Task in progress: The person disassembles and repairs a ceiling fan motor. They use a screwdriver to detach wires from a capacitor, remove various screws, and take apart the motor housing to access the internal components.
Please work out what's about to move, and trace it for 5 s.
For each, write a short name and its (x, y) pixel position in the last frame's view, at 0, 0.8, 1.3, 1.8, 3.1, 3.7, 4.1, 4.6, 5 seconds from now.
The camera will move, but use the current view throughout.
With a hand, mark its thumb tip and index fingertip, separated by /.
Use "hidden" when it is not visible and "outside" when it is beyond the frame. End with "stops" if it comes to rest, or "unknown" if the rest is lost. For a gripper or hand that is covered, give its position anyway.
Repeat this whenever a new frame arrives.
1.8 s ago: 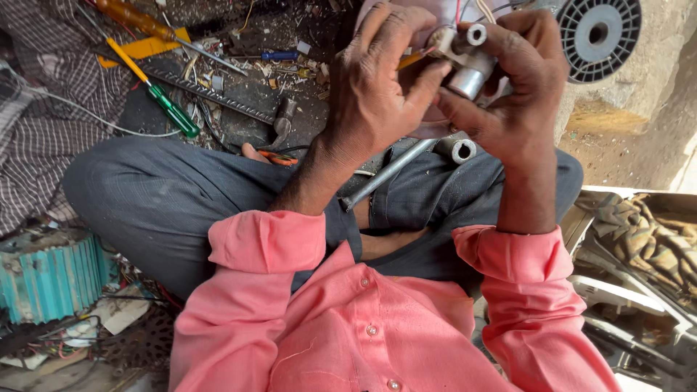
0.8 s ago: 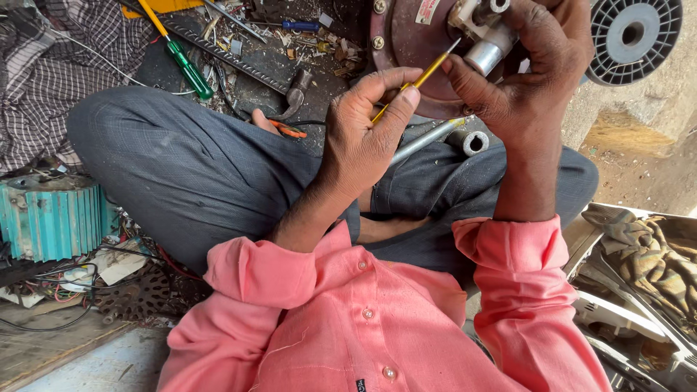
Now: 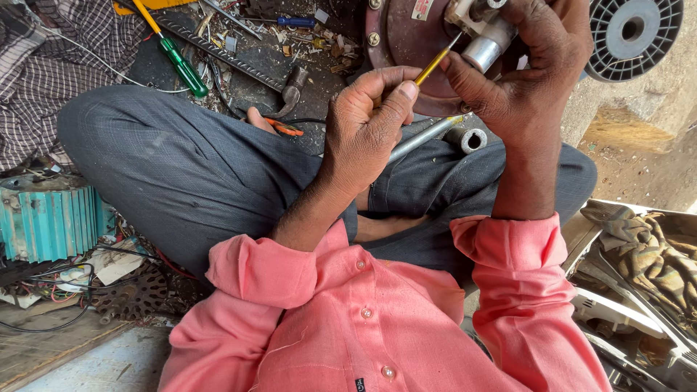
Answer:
small yellow screwdriver: (421, 77) (425, 75) (438, 51) (434, 66) (451, 41) (459, 39) (418, 76) (455, 42) (441, 54)
silver capacitor with bracket and wires: (486, 48) (484, 45) (490, 44) (489, 50) (495, 46) (502, 46) (501, 45) (502, 50) (498, 53)
left hand: (410, 90)/(420, 77) (414, 78)/(409, 57) (417, 80)/(419, 44) (424, 78)/(434, 62) (420, 88)/(437, 52) (432, 66)/(442, 43) (417, 58)/(428, 50) (421, 80)/(438, 35) (430, 78)/(427, 46)
right hand: (444, 65)/(488, 13) (446, 62)/(488, 12) (451, 57)/(498, 8) (450, 60)/(496, 4) (450, 52)/(505, 8) (457, 51)/(515, 5) (457, 47)/(523, 13) (458, 57)/(514, 14) (447, 57)/(503, 2)

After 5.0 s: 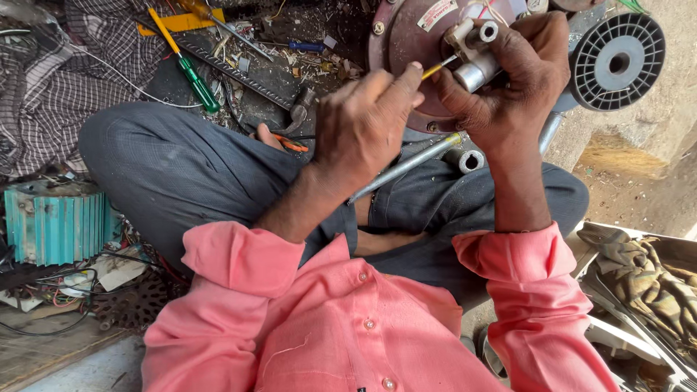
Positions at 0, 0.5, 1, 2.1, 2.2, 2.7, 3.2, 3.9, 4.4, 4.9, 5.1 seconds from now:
small yellow screwdriver: (427, 74) (403, 85) (409, 83) (428, 49) (432, 53) (424, 57) (397, 129) (380, 164) (389, 165) (395, 164) (383, 168)
silver capacitor with bracket and wires: (476, 72) (471, 69) (470, 70) (480, 62) (480, 62) (481, 64) (460, 138) (444, 172) (443, 170) (440, 174) (438, 173)
left hand: (418, 95)/(415, 67) (419, 80)/(402, 79) (409, 85)/(403, 79) (454, 56)/(438, 52) (453, 54)/(441, 51) (448, 54)/(444, 66) (426, 129)/(431, 84) (427, 159)/(412, 147) (423, 157)/(415, 156) (421, 155)/(412, 157) (418, 163)/(413, 156)
right hand: (432, 76)/(477, 30) (428, 76)/(473, 30) (431, 76)/(481, 30) (445, 78)/(498, 29) (446, 78)/(502, 28) (450, 88)/(505, 26) (431, 159)/(485, 101) (412, 179)/(450, 149) (412, 176)/(445, 150) (409, 174)/(446, 151) (408, 171)/(446, 153)

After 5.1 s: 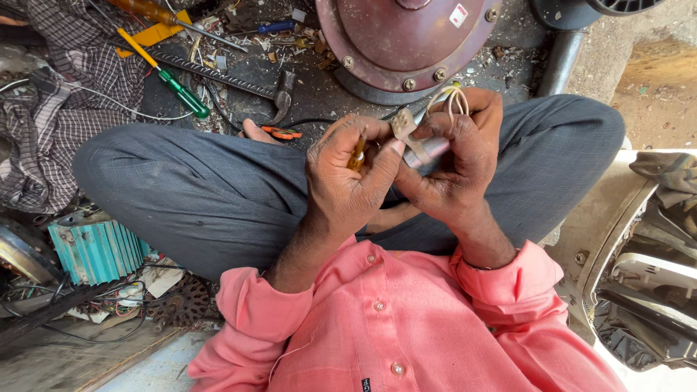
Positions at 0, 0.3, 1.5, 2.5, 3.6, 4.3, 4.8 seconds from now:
small yellow screwdriver: (357, 156) (369, 157) hidden hidden outside outside outside
silver capacitor with bracket and wires: (425, 149) (428, 152) (357, 124) (357, 124) hidden hidden hidden
left hand: (395, 144)/(390, 136) (401, 141)/(393, 136) (339, 271)/(328, 255) outside outside outside outside
right hand: (387, 154)/(426, 127) (398, 150)/(423, 136) (383, 193)/(375, 197) unknown

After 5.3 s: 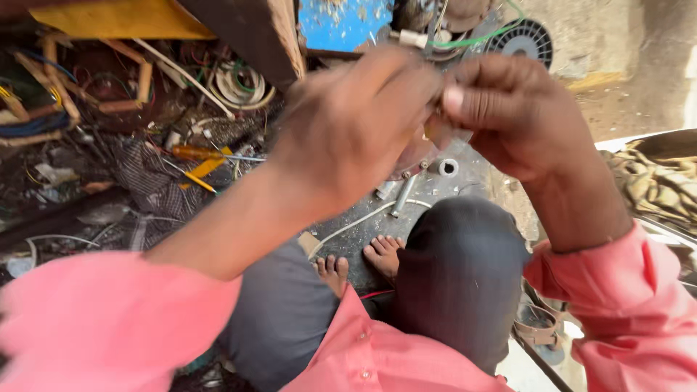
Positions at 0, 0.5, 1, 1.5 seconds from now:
small yellow screwdriver: (203, 195) (387, 155) (346, 194) (358, 194)
small metal screw: (440, 105) (400, 162) (381, 190) hidden
left hand: (420, 131)/(424, 89) (397, 148)/(393, 138) (378, 194)/(374, 189) (373, 195)/(368, 191)
right hand: (462, 91)/(448, 98) (427, 141)/(421, 143) (382, 196)/(378, 176) (387, 208)/(378, 186)

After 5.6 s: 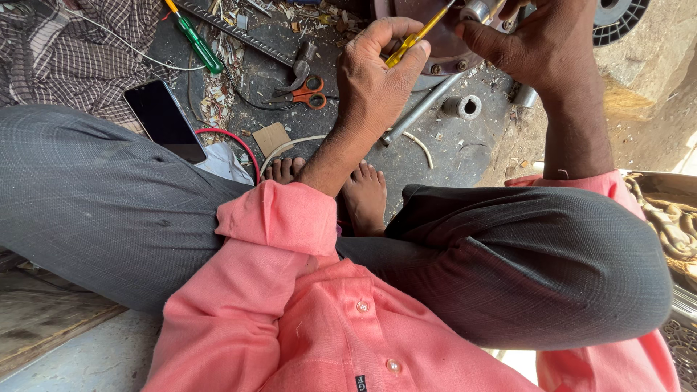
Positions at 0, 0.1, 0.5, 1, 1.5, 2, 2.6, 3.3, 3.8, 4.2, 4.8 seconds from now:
small yellow screwdriver: (412, 41) (411, 41) (412, 41) (438, 12) (438, 17) (439, 21) (435, 30) (446, 13) (437, 13) (430, 24) (437, 35)
left hand: (424, 47)/(418, 32) (423, 45)/(417, 32) (425, 46)/(420, 33) (425, 38)/(423, 23) (425, 46)/(425, 22) (428, 33)/(436, 38) (423, 37)/(424, 24) (427, 42)/(431, 19) (425, 38)/(422, 23) (421, 42)/(415, 27) (430, 53)/(424, 55)

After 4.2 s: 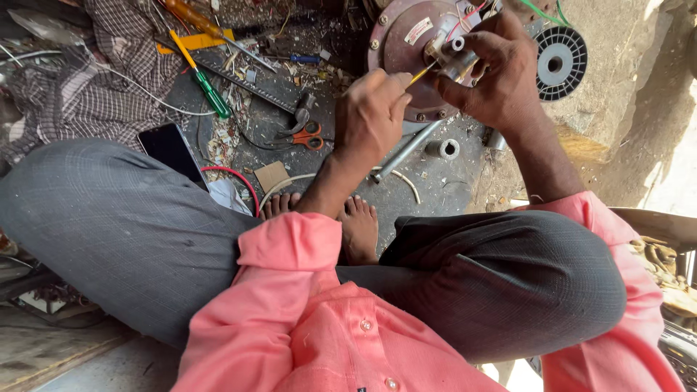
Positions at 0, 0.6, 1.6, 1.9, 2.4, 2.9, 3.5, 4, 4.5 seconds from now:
small yellow screwdriver: (417, 76) (422, 85) (426, 74) (425, 83) (415, 93) (422, 79) (430, 66) (414, 80) (403, 87)
left hand: (410, 90)/(405, 78) (417, 99)/(412, 100) (414, 94)/(413, 80) (421, 92)/(425, 78) (413, 83)/(414, 72) (410, 77)/(407, 74) (420, 79)/(420, 67) (412, 90)/(409, 84) (406, 92)/(404, 95)
right hand: (442, 80)/(459, 48) (444, 83)/(462, 52) (441, 85)/(460, 53) (440, 86)/(458, 57) (437, 85)/(455, 56) (436, 82)/(455, 55) (441, 74)/(458, 48) (439, 86)/(451, 60) (434, 89)/(448, 57)

